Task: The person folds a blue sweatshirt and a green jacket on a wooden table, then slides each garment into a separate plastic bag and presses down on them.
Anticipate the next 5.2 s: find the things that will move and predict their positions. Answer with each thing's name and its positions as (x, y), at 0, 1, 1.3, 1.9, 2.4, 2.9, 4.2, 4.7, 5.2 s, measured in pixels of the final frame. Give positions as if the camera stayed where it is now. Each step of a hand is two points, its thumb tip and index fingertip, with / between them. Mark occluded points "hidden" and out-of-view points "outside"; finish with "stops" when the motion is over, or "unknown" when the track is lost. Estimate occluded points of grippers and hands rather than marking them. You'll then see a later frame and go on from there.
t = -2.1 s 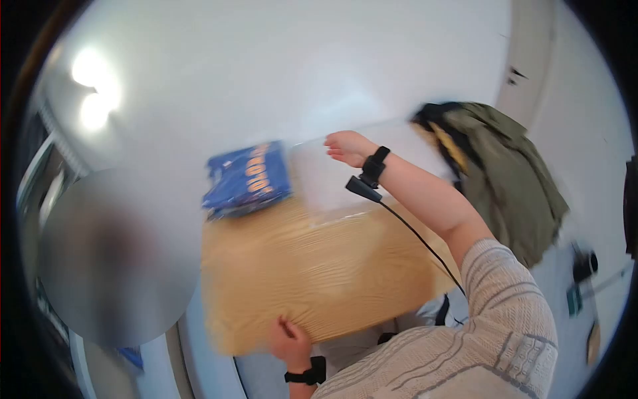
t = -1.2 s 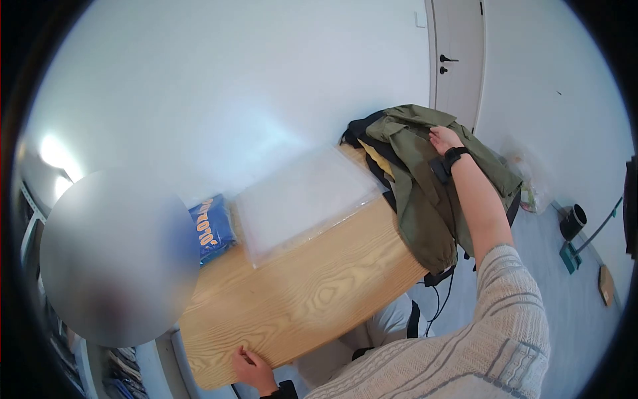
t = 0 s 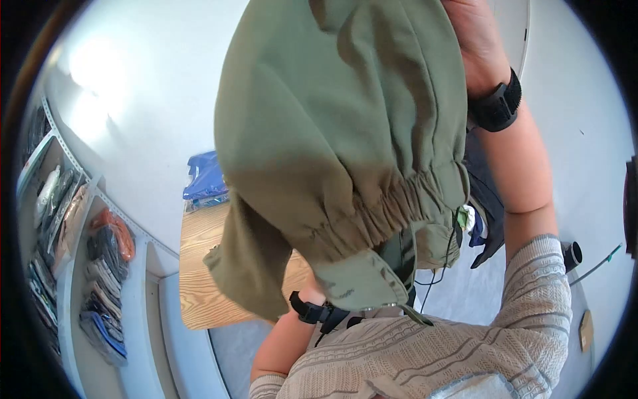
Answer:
olive green jacket: (339, 150) (318, 238) (343, 244) (320, 249) (320, 246) stops
left hand: (332, 250)/(322, 230) (247, 146)/(247, 132) (302, 160)/(301, 146) (241, 260)/(235, 244) (292, 387)/(294, 393) (308, 354)/(308, 360) (285, 381)/(286, 387) (285, 368)/(288, 375) (249, 279)/(242, 264)
right hand: outside (445, 220)/(440, 222) (448, 226)/(446, 218) (359, 235)/(343, 216) (401, 232)/(392, 229) (410, 221)/(403, 221) (364, 248)/(358, 250) (347, 237)/(331, 223) (356, 223)/(359, 217)

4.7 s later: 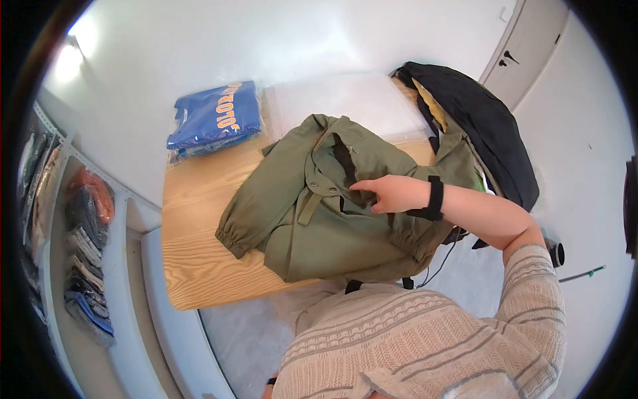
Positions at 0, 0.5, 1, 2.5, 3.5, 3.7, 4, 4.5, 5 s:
olive green jacket: (324, 204) (326, 205) (377, 183) (354, 194) (354, 205) (353, 200) (350, 198) (355, 206) (336, 209)
left hand: (285, 346)/(288, 352) (253, 257)/(243, 237) (224, 103)/(226, 110) (239, 238)/(234, 213) (258, 292)/(267, 272) (262, 292)/(267, 272) (263, 290)/(267, 274) (266, 289)/(267, 272) (259, 293)/(263, 283)
right hand: (374, 209)/(355, 189) (380, 191)/(383, 184) (477, 94)/(474, 95) (454, 222)/(449, 219) (482, 211)/(477, 212) (456, 176)/(454, 171) (447, 149)/(446, 152) (439, 247)/(438, 243) (427, 259)/(419, 248)

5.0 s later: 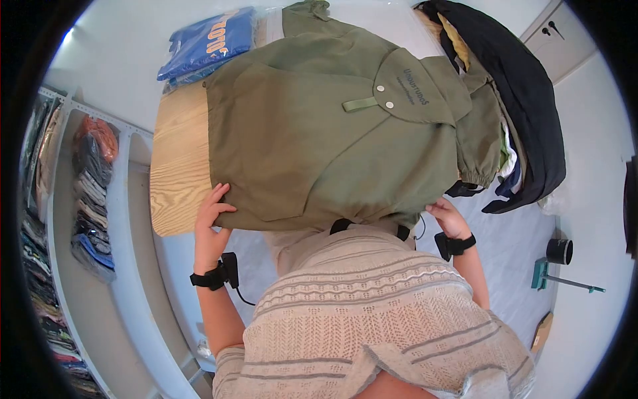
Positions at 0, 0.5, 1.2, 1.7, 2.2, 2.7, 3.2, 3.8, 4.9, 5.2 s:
olive green jacket: (324, 135) (332, 99) (322, 101) (312, 101) (316, 105) (333, 96) (346, 94) (347, 94) (323, 103) (322, 101)
left hand: (228, 220)/(231, 209) (197, 145)/(198, 147) (204, 157)/(203, 159) (192, 144)/(198, 146) (207, 149)/(196, 141) (354, 147)/(363, 128) (324, 87)/(328, 73) (314, 101)/(319, 78) (303, 206)/(303, 156) (266, 176)/(260, 151)
right hand: (426, 210)/(419, 195) (470, 80)/(453, 73) (438, 124)/(440, 113) (439, 121)/(437, 119) (441, 123)/(443, 121) (445, 122)/(441, 113) (445, 124)/(442, 117) (452, 130)/(451, 126) (445, 128)/(450, 122) (445, 129)/(451, 122)

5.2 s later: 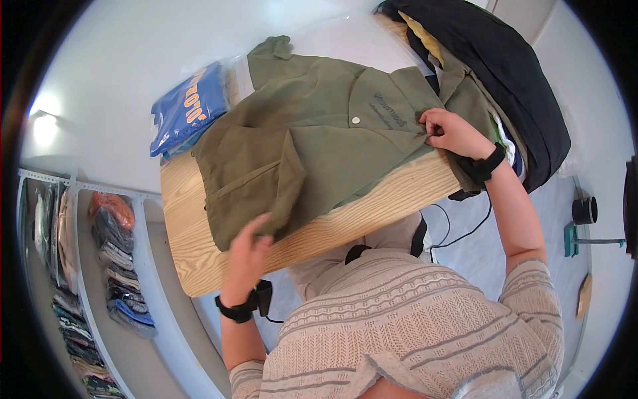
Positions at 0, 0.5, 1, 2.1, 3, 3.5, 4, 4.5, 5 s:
olive green jacket: (304, 148) (306, 142) (299, 147) (308, 168) (312, 171) (325, 175) (333, 161) (326, 169) (333, 172)
left hand: (266, 239)/(256, 216) (221, 221)/(207, 206) (242, 231)/(234, 207) (171, 166)/(174, 155) (200, 183)/(199, 173) (245, 159)/(251, 135) (314, 110)/(305, 86) (260, 242)/(263, 216) (287, 205)/(287, 169)
right hand: (431, 142)/(435, 133) (432, 143)/(436, 135) (417, 159)/(387, 131) (308, 45)/(317, 47) (308, 44)/(307, 48) (380, 193)/(350, 174) (391, 94)/(380, 81) (401, 101)/(376, 83) (398, 103)/(385, 98)

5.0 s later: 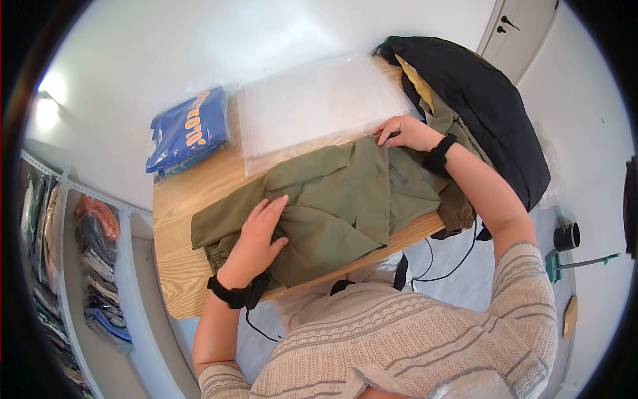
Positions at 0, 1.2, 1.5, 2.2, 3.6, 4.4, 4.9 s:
olive green jacket: (324, 209) (324, 213) (319, 211) (315, 212) (302, 218) (301, 219) (305, 212)
left hand: (283, 239)/(286, 205) (271, 304)/(261, 281) (204, 215)/(197, 199) (222, 222)/(212, 197) (195, 257)/(193, 255) (199, 241)/(211, 234) (229, 183)/(247, 173)
right hand: (389, 147)/(378, 143) (392, 146)/(384, 144) (386, 139)/(389, 144) (381, 135)/(373, 126) (302, 265)/(294, 229) (305, 264)/(297, 229) (314, 247)/(301, 221)

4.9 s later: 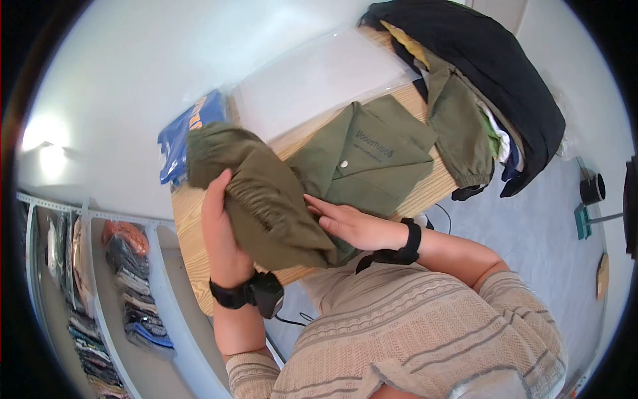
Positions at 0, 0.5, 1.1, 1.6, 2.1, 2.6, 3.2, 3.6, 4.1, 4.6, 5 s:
olive green jacket: (314, 190) (376, 158) (372, 159) (370, 166) (362, 166) (362, 165) (338, 200) (331, 205) (333, 200) (334, 220) (443, 125)
left hand: (222, 173)/(240, 161) (345, 170)/(345, 145) (355, 195)/(354, 163) (318, 169)/(314, 148) (303, 162)/(298, 163) (352, 252)/(363, 210) (310, 261)/(310, 244) (276, 223)/(279, 217) (280, 217)/(279, 212) (281, 236)/(278, 222) (244, 182)/(237, 169)
right hand: (322, 222)/(308, 198) (380, 166)/(352, 165) (434, 149)/(434, 136) (426, 145)/(433, 144) (424, 140)/(432, 142) (421, 213)/(397, 187) (405, 218)/(383, 211) (351, 194)/(348, 185) (352, 193)/(318, 169) (371, 223)/(351, 209) (440, 150)/(439, 128)

